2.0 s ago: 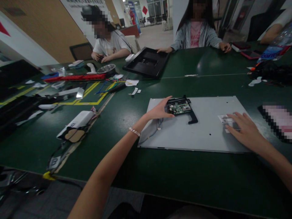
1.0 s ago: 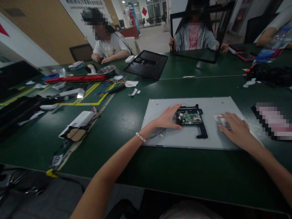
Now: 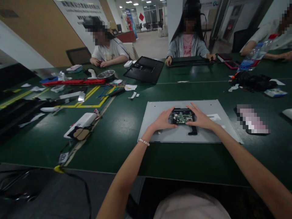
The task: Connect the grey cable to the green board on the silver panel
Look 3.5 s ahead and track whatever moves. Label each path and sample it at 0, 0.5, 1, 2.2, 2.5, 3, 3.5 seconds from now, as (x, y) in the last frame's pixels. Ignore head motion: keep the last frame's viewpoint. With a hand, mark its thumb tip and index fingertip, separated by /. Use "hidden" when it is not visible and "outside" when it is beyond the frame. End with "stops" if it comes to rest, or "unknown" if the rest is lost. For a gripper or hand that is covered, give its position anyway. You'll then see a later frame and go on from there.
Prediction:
left hand: (177, 127)/(176, 107) (176, 127)/(175, 107) (177, 126)/(175, 107) (139, 98)/(136, 96) (140, 95)/(137, 96) (137, 97)/(138, 98) (136, 98)/(137, 99)

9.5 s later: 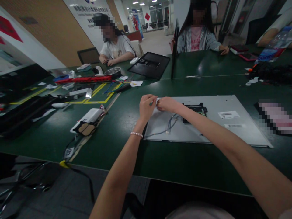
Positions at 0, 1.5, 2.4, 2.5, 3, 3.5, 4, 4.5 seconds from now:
long white tape strip: (155, 102) (163, 105) stops
short white tape piece: (158, 101) (196, 102) (199, 103) stops
left hand: (155, 99)/(157, 98) (187, 122)/(188, 110) (187, 122)/(188, 110) (188, 122)/(189, 110) (189, 126)/(190, 111) (188, 124)/(189, 109) (188, 125)/(189, 110) (165, 102)/(165, 96)
right hand: (156, 111)/(153, 106) (198, 104)/(194, 106) (213, 107)/(210, 100) (213, 108)/(210, 101) (215, 110)/(211, 101) (206, 107)/(201, 103) (201, 106)/(198, 108) (202, 105)/(198, 106)

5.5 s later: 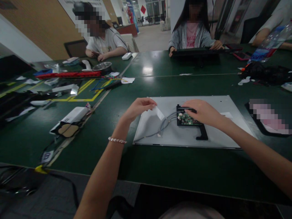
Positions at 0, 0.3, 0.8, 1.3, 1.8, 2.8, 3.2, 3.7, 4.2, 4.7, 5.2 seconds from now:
green circuit board in black bracket: (188, 117) (188, 117) (188, 117) (188, 117) (188, 117) (188, 117) (188, 117) (188, 117) (181, 116) (164, 113) (150, 109)
silver panel: (192, 120) (192, 120) (192, 120) (192, 120) (192, 120) (192, 120) (192, 120) (192, 120) (184, 121) (166, 117) (149, 115)
grey cable: (160, 130) (160, 130) (160, 130) (160, 130) (160, 130) (160, 130) (160, 130) (160, 130) (152, 129) (136, 121) (116, 119)
long white tape strip: (158, 113) (167, 124) (166, 122) (165, 120) (167, 123) (170, 125) (168, 124) (168, 124) (161, 122) (142, 118) (124, 113)
short white tape piece: (192, 105) (192, 105) (192, 105) (192, 105) (192, 105) (192, 105) (192, 105) (192, 105) (185, 104) (170, 103) (155, 102)
left hand: (155, 107)/(157, 106) (163, 117)/(165, 117) (162, 118)/(164, 117) (161, 119)/(166, 116) (164, 120)/(165, 120) (166, 123)/(164, 120) (155, 105)/(154, 103) (149, 104)/(150, 101) (143, 100)/(145, 98) (135, 98)/(130, 93) (150, 102)/(151, 101)
right hand: (186, 111)/(179, 109) (179, 125)/(169, 122) (174, 130)/(169, 131) (170, 136)/(166, 129) (170, 143)/(167, 132) (188, 139)/(182, 131) (227, 111)/(227, 103) (228, 112)/(230, 105) (223, 113)/(224, 105) (199, 134)/(197, 118) (179, 132)/(177, 117)

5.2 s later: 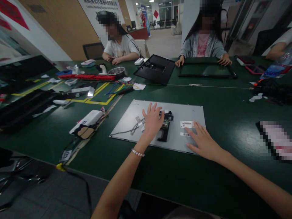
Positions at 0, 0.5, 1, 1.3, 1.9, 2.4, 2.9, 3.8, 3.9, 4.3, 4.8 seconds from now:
green circuit board in black bracket: (163, 121) (145, 118) (144, 117) (146, 116) (145, 111) (144, 109) stops
silver panel: (161, 125) (149, 122) (149, 120) stops
grey cable: (133, 128) (121, 125) (123, 118) stops
long white tape strip: (140, 123) (129, 121) (132, 112) stops
short white tape piece: (167, 111) hidden hidden hidden hidden hidden (154, 92) hidden hidden hidden hidden
left hand: (162, 112)/(162, 110) (165, 117)/(166, 115) (160, 115)/(157, 108) (156, 117)/(152, 111) (154, 108)/(150, 104) (156, 105)/(153, 99) (153, 103)/(153, 102) (153, 92)/(154, 93) stops
right hand: (188, 145)/(186, 128) (171, 139)/(172, 125) (171, 136)/(170, 125) stops

